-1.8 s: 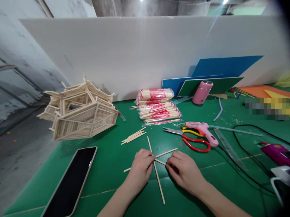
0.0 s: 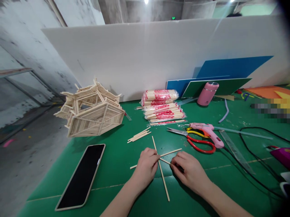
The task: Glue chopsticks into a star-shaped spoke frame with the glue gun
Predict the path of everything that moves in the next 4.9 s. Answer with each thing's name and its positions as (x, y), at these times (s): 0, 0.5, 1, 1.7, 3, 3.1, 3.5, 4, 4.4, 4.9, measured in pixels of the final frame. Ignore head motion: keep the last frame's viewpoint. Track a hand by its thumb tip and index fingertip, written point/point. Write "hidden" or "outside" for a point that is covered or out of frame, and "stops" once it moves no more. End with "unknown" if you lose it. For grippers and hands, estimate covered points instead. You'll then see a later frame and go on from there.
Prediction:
left hand: (157, 160)/(163, 160) (158, 161)/(163, 160) (151, 157)/(156, 158) (156, 161)/(162, 159) stops

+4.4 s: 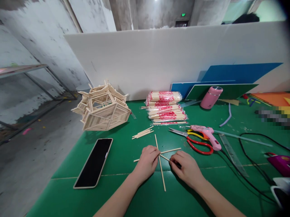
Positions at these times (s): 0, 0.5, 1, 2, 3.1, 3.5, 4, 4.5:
right hand: (172, 162)/(172, 164) (172, 161)/(172, 164) (172, 162)/(172, 165) (173, 162)/(172, 164) (173, 163)/(173, 166) (173, 163)/(173, 166) (174, 158)/(173, 159) (171, 150)/(169, 153)

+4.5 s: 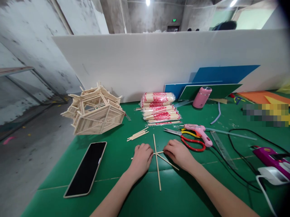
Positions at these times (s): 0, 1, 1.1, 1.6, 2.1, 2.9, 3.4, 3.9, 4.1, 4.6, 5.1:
star-shaped chopstick frame: (156, 154) (165, 143) (160, 142) (140, 144) (151, 152) (155, 158) stops
left hand: (153, 153)/(153, 157) (163, 143)/(164, 146) (157, 143)/(159, 145) (139, 145)/(140, 147) (149, 152)/(151, 156) (152, 158)/(154, 160) (153, 158)/(155, 162) stops
right hand: (166, 150)/(164, 153) (182, 140)/(178, 138) (188, 135)/(182, 129) (151, 184)/(149, 157) (176, 177)/(167, 169) (164, 161)/(163, 162) (162, 160)/(162, 163) stops

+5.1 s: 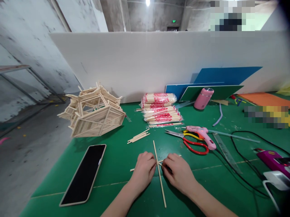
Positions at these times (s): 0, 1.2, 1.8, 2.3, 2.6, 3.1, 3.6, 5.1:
short wooden chopstick piece: hidden hidden hidden hidden (141, 134) (164, 159) (164, 168) (143, 159)
left hand: (156, 163)/(157, 168) (133, 151)/(135, 153) (139, 144)/(139, 144) (139, 139)/(140, 142) (140, 140)/(140, 142) (161, 162)/(162, 166) (165, 170)/(168, 177) (145, 160)/(148, 161)
right hand: (165, 166)/(164, 169) (198, 144)/(193, 142) (197, 144)/(192, 143) (195, 144)/(190, 142) (194, 145)/(190, 143) (183, 155)/(178, 147) (173, 163)/(166, 166) (203, 142)/(201, 137)

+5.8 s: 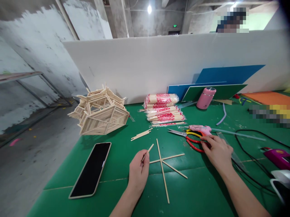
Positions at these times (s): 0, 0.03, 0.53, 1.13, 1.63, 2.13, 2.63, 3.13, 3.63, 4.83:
short wooden chopstick piece: (146, 154) (146, 154) (147, 154) (146, 155) (143, 152) (142, 153) (132, 147) (145, 155) (147, 163) (147, 161)
pink hot glue gun: (203, 131) (203, 131) (203, 131) (205, 131) (206, 131) (215, 125) (215, 123) (200, 121) (181, 123) (176, 139)
left hand: (149, 155)/(151, 156) (149, 155)/(151, 156) (150, 155)/(151, 155) (149, 156)/(151, 156) (145, 152)/(147, 152) (146, 152)/(146, 152) (134, 147)/(135, 144) (149, 155)/(150, 158) (150, 162)/(152, 165) (158, 169)/(152, 161)
right hand: (203, 141)/(202, 139) (203, 141)/(202, 139) (211, 140)/(208, 134) (210, 139)/(210, 132) (209, 139)/(210, 133) (212, 136)/(212, 133) (210, 134)/(211, 131) (200, 131)/(198, 127) (183, 132)/(181, 128) (180, 148)/(177, 143)

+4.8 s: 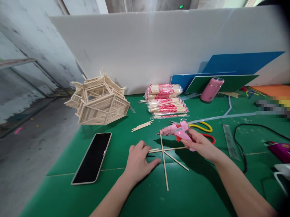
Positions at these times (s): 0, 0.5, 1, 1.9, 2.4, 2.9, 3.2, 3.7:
short wooden chopstick piece: (148, 151) (153, 156) (153, 156) (154, 158) (154, 157) (157, 164) stops
pink hot glue gun: (179, 131) (180, 132) (182, 132) (181, 133) (184, 138) (182, 137) (180, 135) (178, 135)
left hand: (159, 159)/(153, 151) (170, 172)/(158, 151) (168, 170)/(158, 152) (169, 171)/(158, 154) (168, 169)/(158, 154) stops
right hand: (183, 140)/(179, 135) (184, 141)/(180, 136) (185, 141)/(181, 136) (185, 143)/(180, 137) (188, 149)/(182, 139) (188, 147)/(181, 140) (186, 146)/(182, 143) (185, 146)/(181, 142)

